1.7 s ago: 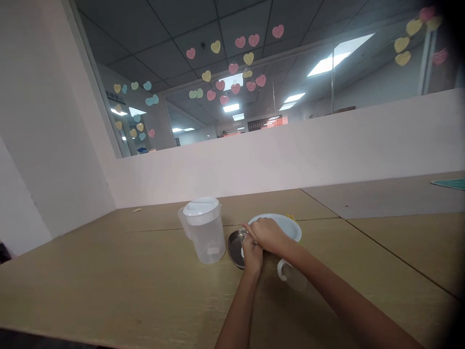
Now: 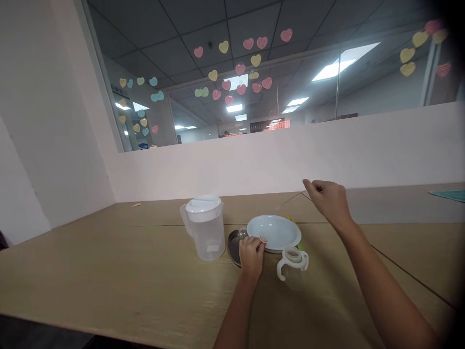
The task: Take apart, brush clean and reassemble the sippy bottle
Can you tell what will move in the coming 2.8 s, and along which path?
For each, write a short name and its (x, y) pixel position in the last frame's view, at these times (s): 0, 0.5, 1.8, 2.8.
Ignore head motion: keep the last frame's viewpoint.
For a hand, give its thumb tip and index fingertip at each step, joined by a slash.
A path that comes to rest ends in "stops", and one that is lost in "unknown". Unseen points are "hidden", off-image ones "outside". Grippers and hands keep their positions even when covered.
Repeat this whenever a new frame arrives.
clear sippy spout top: (262, 241) (265, 243) (248, 246) (246, 243)
thin wire straw brush: (286, 202) (282, 226) (268, 234) (268, 234)
left hand: (264, 243)/(267, 245) (266, 244)/(269, 247) (248, 250)/(251, 245) (246, 240)/(249, 238)
right hand: (307, 183)/(315, 200) (295, 220)/(299, 226) (271, 222)/(269, 226) (292, 240)/(289, 240)

